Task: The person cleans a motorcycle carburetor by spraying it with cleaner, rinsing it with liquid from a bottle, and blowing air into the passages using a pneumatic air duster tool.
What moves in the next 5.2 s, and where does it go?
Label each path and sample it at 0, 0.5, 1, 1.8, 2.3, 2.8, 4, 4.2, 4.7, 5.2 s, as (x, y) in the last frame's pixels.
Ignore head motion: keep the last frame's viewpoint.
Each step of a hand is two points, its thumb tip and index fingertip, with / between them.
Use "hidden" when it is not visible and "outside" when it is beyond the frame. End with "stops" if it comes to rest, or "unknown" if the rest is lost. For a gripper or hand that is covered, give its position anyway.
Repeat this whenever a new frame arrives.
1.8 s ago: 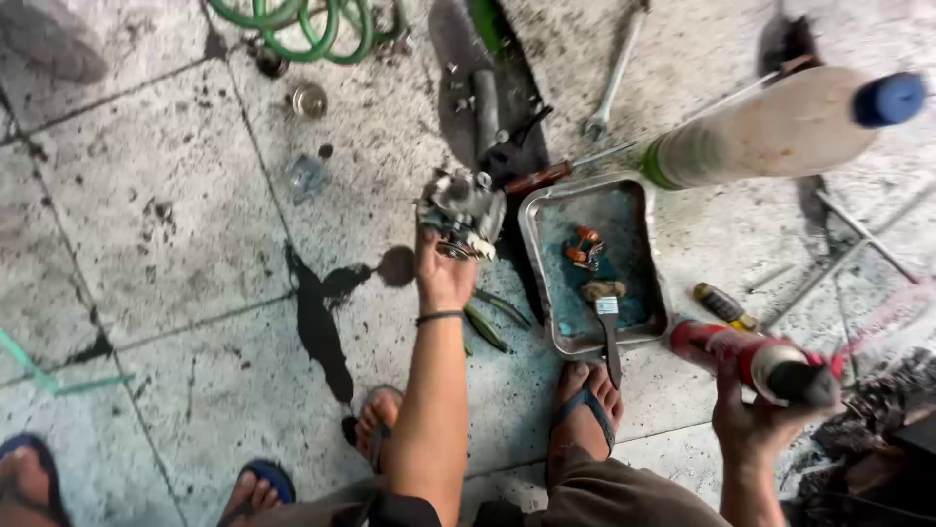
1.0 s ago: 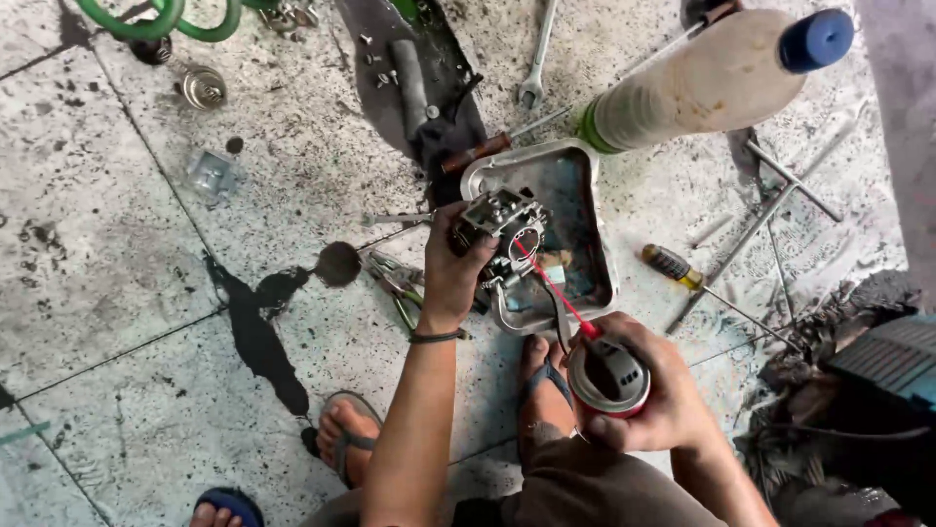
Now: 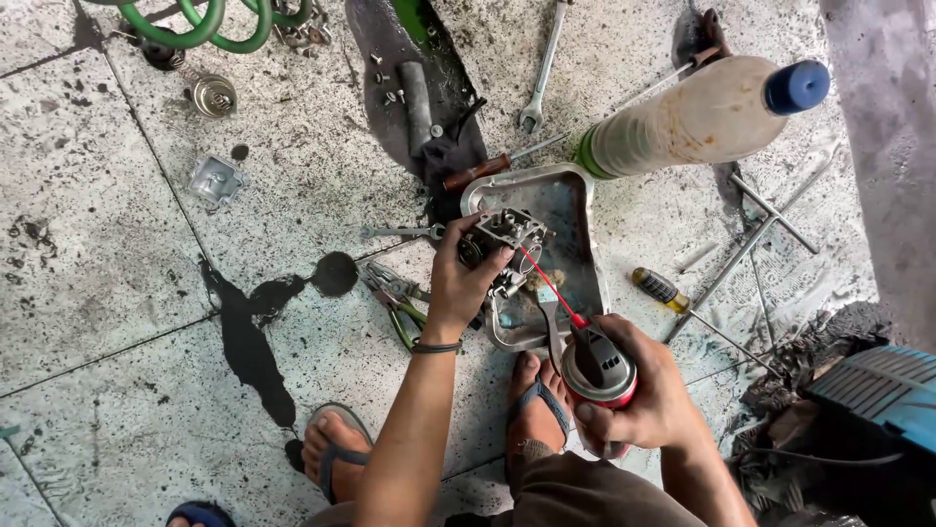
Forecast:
metal carburetor body: (505, 247) (503, 242) (521, 241) (531, 252) stops
red spray can with straw: (600, 379) (610, 381) (612, 343) (639, 394) (637, 397) (628, 395) (622, 396) (630, 397) (630, 399) (629, 385)
left hand: (506, 252)/(488, 218) (507, 248)/(489, 215) (527, 244)/(504, 213) (526, 240)/(503, 217) (544, 258)/(511, 215) (520, 235)/(506, 218) (531, 251)/(502, 215) (552, 271)/(506, 214) (554, 283)/(530, 235) (552, 282)/(533, 229)
right hand: (582, 410)/(589, 326) (593, 389)/(596, 319) (594, 361)/(601, 302) (627, 417)/(642, 322) (626, 425)/(632, 332) (612, 421)/(622, 332) (609, 412)/(608, 337) (618, 419)/(616, 339) (617, 423)/(610, 342) (603, 412)/(601, 321)

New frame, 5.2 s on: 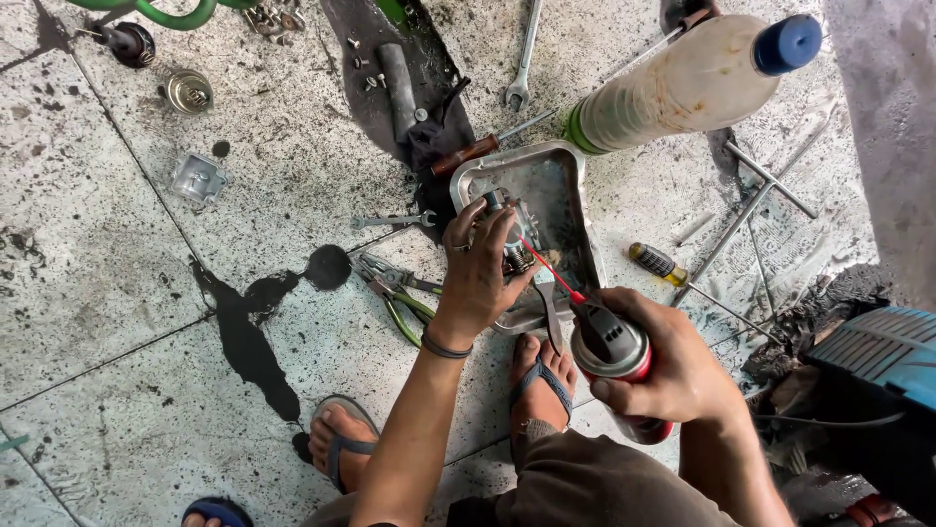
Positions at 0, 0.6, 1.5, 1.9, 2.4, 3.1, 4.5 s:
metal carburetor body: (510, 234) (514, 230) (522, 230) (553, 233) (574, 236) (519, 218) (525, 233)
red spray can with straw: (620, 363) (611, 350) (677, 362) (686, 368) stops
left hand: (541, 264)/(517, 212) (542, 266)/(522, 221) (543, 263)/(477, 198) (588, 272)/(525, 221) (603, 311)/(539, 220) (509, 268)/(479, 194) (529, 303)/(473, 193)
right hand: (593, 392)/(589, 301) (582, 380)/(578, 293) (671, 389)/(726, 358) (708, 416)/(730, 338) (626, 242)/(591, 220) (591, 382)/(563, 371) (567, 249)/(558, 205)

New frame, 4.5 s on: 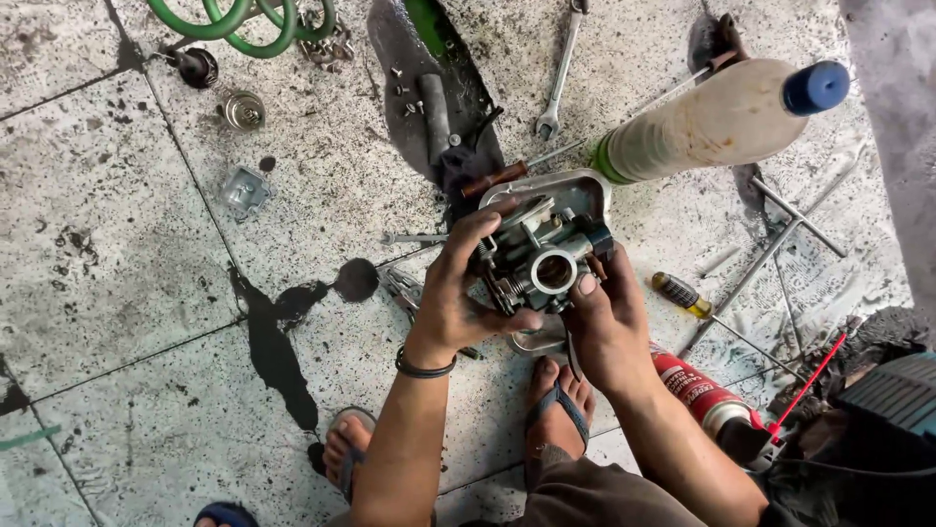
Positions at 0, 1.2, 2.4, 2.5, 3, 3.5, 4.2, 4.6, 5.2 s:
metal carburetor body: (541, 258) (553, 257) (571, 268) (568, 266) (566, 265) (576, 267) (576, 266) (583, 273) (598, 289)
red spray can with straw: (701, 401) (708, 375) (737, 427) (737, 428) (740, 425) (786, 430) (785, 421) (719, 392) (721, 358)
left hand: (542, 325)/(494, 218) (549, 319)/(517, 234) (558, 329)/(527, 245) (556, 330)/(525, 246) (556, 325)/(527, 245) (584, 326)/(566, 269) (577, 328)/(572, 275) (585, 334)/(574, 281) (577, 327)/(597, 305)
right hand: (581, 275)/(574, 233) (686, 368)/(778, 347) (687, 461)/(690, 370) (687, 463)/(691, 371) (693, 463)/(694, 376) (731, 486)/(732, 390) (741, 476)/(727, 377) (706, 431)/(768, 386) (648, 359)/(628, 332)

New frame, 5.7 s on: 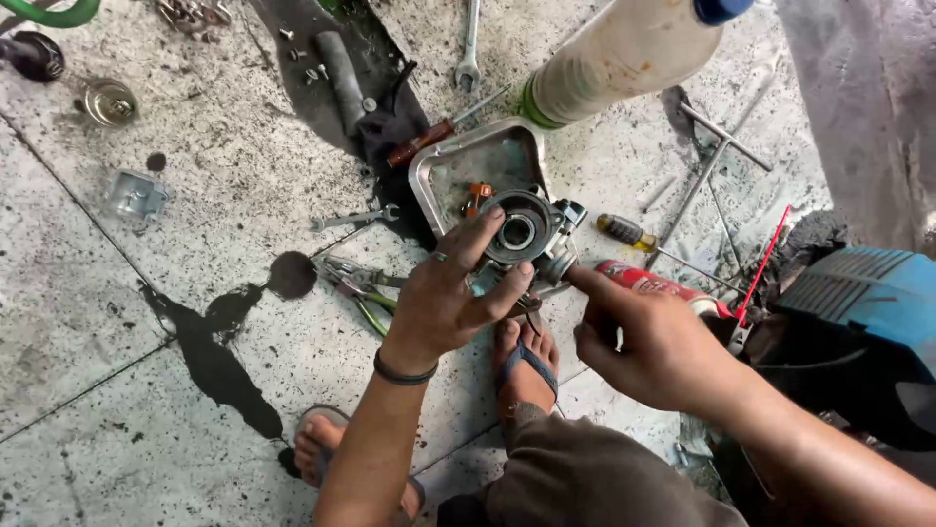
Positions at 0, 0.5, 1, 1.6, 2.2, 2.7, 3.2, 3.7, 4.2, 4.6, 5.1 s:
metal carburetor body: (528, 243) (517, 246) (530, 254) (522, 256) (529, 258) (552, 278) (568, 266) (574, 266) (560, 271) stops
red spray can with straw: (663, 294) (663, 294) (663, 294) (663, 294) (663, 292) (688, 313) stops
left hand: (512, 275)/(528, 271) (533, 310)/(503, 271) (510, 280)/(520, 271) (529, 327)/(486, 261) (539, 331)/(496, 267) (532, 356)/(508, 243) (563, 340)/(514, 210) (564, 315)/(520, 212) (536, 346)/(499, 211) (536, 324)/(489, 202) (528, 321)/(497, 218)
right hand: (587, 335)/(569, 274) (588, 340)/(567, 291) (597, 312)/(573, 276) (774, 380)/(863, 334) (650, 318)/(703, 290) (619, 390)/(636, 286) (624, 256)/(579, 226) (625, 285)/(601, 225) (613, 291)/(587, 226) (608, 289)/(576, 218) (606, 277)/(571, 216)

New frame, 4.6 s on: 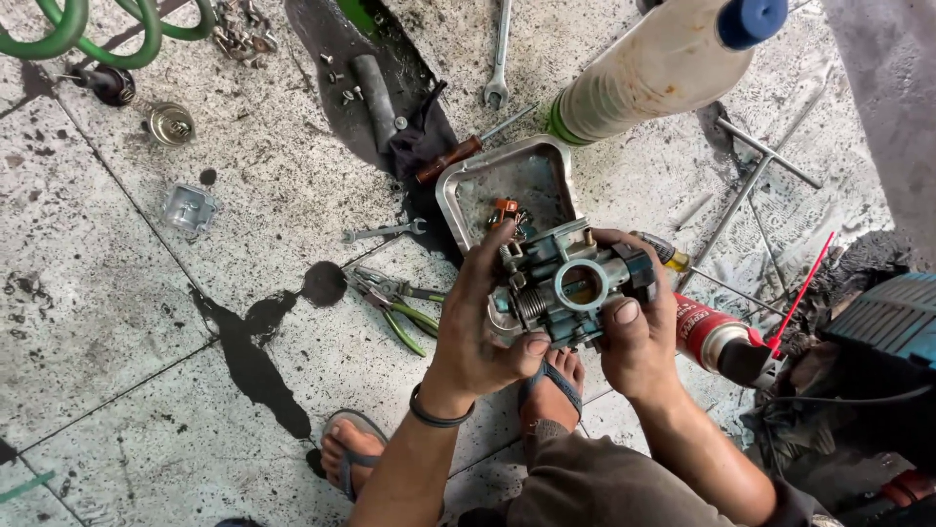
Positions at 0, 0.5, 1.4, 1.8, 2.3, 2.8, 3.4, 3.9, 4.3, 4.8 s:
metal carburetor body: (570, 283) (572, 283) (563, 268) (543, 262) (549, 258) (538, 261) stops
red spray can with straw: (708, 332) (708, 332) (688, 327) (798, 416) (789, 491) (808, 466) (799, 449) (798, 441) (783, 435) (775, 439)
left hand: (546, 342)/(502, 218) (540, 337)/(511, 234) (530, 284)/(522, 259) (494, 253)/(494, 253) (498, 250)/(500, 261) (484, 259)/(488, 264) (484, 260)/(492, 262) stops
right hand: (622, 308)/(593, 233) (622, 295)/(589, 231) (688, 372)/(812, 337) (848, 469)/(883, 360) (777, 520)/(714, 411) (816, 503)/(729, 374) (771, 493)/(713, 380) (821, 497)/(706, 358) (800, 517)/(705, 350) (819, 488)/(689, 368)

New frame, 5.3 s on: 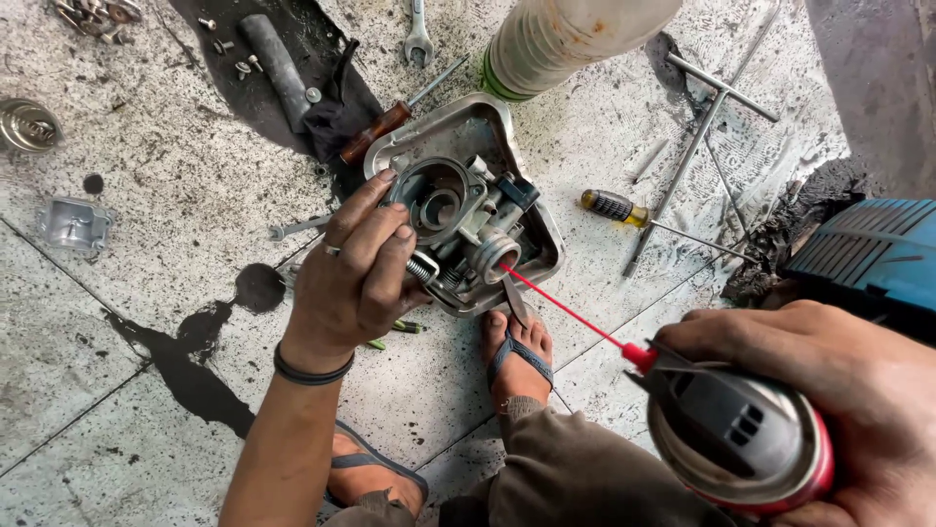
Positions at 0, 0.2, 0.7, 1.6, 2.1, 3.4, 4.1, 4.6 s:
metal carburetor body: (459, 228) (454, 216) (437, 190) (430, 186) (426, 184) (434, 196) (451, 203) (461, 197)
red spray can with straw: (740, 435) (769, 396) (660, 405) (623, 389) (632, 379) (617, 339) (604, 386) (582, 387)
left hand: (422, 267)/(406, 237) (455, 291)/(388, 191) (420, 231)/(399, 176) (439, 241)/(384, 190) (436, 239)/(378, 189) (404, 233)/(402, 195) (386, 186)/(471, 194) (396, 188)/(474, 204)
right hand: (777, 518)/(655, 342) (794, 451)/(741, 286) (672, 474)/(623, 354) (635, 448)/(587, 306) (649, 433)/(602, 284) (618, 377)/(621, 269) (620, 437)/(595, 331) (593, 427)/(562, 332)

